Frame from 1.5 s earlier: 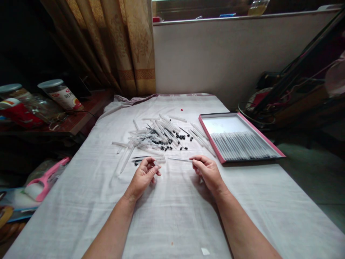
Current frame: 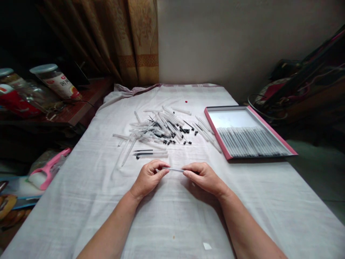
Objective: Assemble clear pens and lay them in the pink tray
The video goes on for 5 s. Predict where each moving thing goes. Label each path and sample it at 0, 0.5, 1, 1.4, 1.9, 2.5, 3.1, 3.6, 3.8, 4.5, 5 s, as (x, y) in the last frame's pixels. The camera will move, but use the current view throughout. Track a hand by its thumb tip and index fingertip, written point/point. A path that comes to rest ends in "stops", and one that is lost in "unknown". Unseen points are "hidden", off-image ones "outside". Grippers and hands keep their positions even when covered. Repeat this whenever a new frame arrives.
clear pen with black refill: (177, 170) (176, 168) (221, 141) (281, 130) hidden hidden hidden hidden hidden hidden hidden
clear pen cap: (166, 168) (167, 167) (233, 140) (275, 123) hidden hidden hidden hidden hidden hidden hidden
left hand: (169, 170)/(170, 168) (169, 169)/(170, 168) (167, 163)/(163, 150) (169, 165)/(169, 158) (168, 164)/(169, 159) (167, 165)/(170, 160) (167, 165)/(171, 161) (167, 165)/(171, 161) (167, 166)/(171, 162) (163, 162)/(166, 152) (163, 160)/(168, 155)
right hand: (183, 173)/(178, 174) (181, 171)/(177, 174) (226, 146)/(222, 142) (284, 135)/(283, 133) (273, 137)/(271, 137) (237, 127)/(233, 125) (182, 137)/(183, 134) (184, 135)/(184, 136) (181, 137)/(183, 136) (184, 149)/(183, 149) (190, 142)/(188, 144)

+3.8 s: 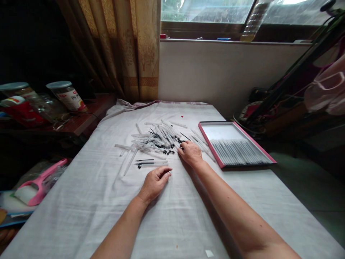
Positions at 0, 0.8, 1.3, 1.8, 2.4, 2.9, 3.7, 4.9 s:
clear pen barrel: hidden hidden (166, 166) (165, 164) (164, 163) (164, 163) (166, 167) (127, 153)
black ink refill: hidden hidden hidden hidden (192, 147) (188, 154) hidden hidden
left hand: (169, 174)/(172, 170) (166, 170)/(168, 160) (165, 169)/(169, 164) (164, 168)/(167, 160) (163, 167)/(166, 160) (162, 166)/(165, 160) (166, 170)/(169, 165) (128, 156)/(127, 153)
right hand: (180, 148)/(181, 147) (184, 158)/(182, 158) (189, 152)/(186, 154) unknown

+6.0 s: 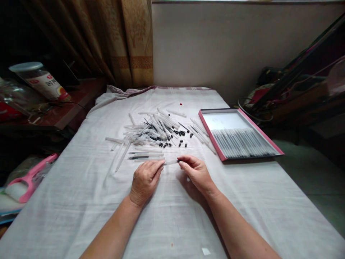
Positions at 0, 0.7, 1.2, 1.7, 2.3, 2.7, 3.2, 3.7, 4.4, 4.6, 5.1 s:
clear pen barrel: (164, 163) (164, 166) (165, 166) (165, 166) (166, 167) (169, 165) (170, 163) (168, 163) (177, 160) (182, 157) (185, 154)
left hand: (162, 169)/(166, 162) (162, 170)/(166, 165) (163, 170)/(167, 165) (162, 170)/(167, 165) (163, 170)/(167, 165) (162, 169)/(163, 162) (158, 166)/(158, 167) (157, 165)/(157, 166) (150, 152)/(152, 152) (149, 146)/(152, 145) (156, 147)/(157, 145)
right hand: (179, 163)/(177, 160) (179, 165)/(177, 166) (180, 166)/(177, 164) (180, 165)/(179, 167) (180, 167)/(178, 166) (183, 164)/(181, 166) (185, 159)/(184, 164) (183, 160)/(183, 164) (183, 165)/(178, 163) (186, 162)/(180, 158) (188, 159)/(183, 155)

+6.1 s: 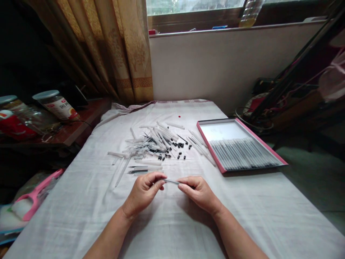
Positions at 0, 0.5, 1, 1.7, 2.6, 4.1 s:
clear pen barrel: (174, 183) (185, 171) (269, 145) hidden hidden hidden
clear pen cap: (164, 181) (174, 167) (263, 137) hidden hidden hidden
left hand: (164, 181)/(166, 180) (162, 178)/(162, 167) (162, 178)/(164, 174) (162, 178)/(164, 175) (161, 178)/(165, 175) (152, 173)/(155, 167)
right hand: (178, 185)/(172, 187) (191, 173)/(185, 173) (273, 150)/(271, 149) unknown

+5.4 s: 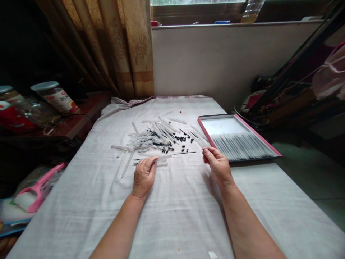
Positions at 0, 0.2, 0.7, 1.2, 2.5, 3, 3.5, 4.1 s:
clear pen barrel: (160, 158) (160, 158) (170, 164) (165, 161) (171, 165) stops
black ink refill: (188, 153) (188, 153) (173, 163) hidden hidden hidden hidden hidden
left hand: (154, 163)/(158, 158) (154, 163)/(158, 158) (164, 168)/(168, 163) (161, 166)/(164, 162) (165, 170)/(169, 164) (166, 171)/(171, 166) stops
right hand: (204, 149)/(203, 150) (204, 150)/(203, 150) (186, 159)/(182, 157) (189, 151)/(184, 148) (186, 164)/(181, 162) (185, 164)/(184, 170) (187, 167)/(184, 165) (187, 167)/(184, 166)

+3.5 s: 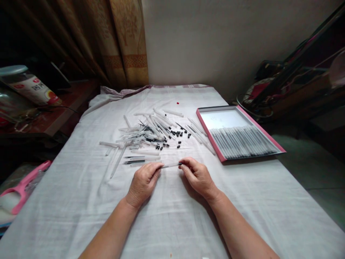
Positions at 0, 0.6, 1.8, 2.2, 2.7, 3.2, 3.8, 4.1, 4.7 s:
clear pen barrel: (165, 165) (166, 167) (169, 166) (166, 165) (164, 168) (184, 153) (181, 155) (173, 164) (174, 167)
clear pen cap: hidden hidden hidden hidden hidden hidden (156, 143) (156, 158) (158, 162)
left hand: (159, 171)/(164, 166) (159, 172)/(164, 167) (158, 169)/(161, 170) (157, 168)/(157, 167) (160, 171)/(157, 169) (152, 151)/(154, 148) (157, 146)/(159, 142) (156, 158)/(154, 156) (158, 160)/(155, 159)
right hand: (182, 167)/(178, 164) (182, 167)/(178, 166) (186, 164)/(183, 163) (181, 163)/(180, 164) (176, 170)/(174, 162) (188, 161)/(183, 156) (187, 162)/(182, 157) (183, 169)/(176, 167) (181, 171)/(175, 169)

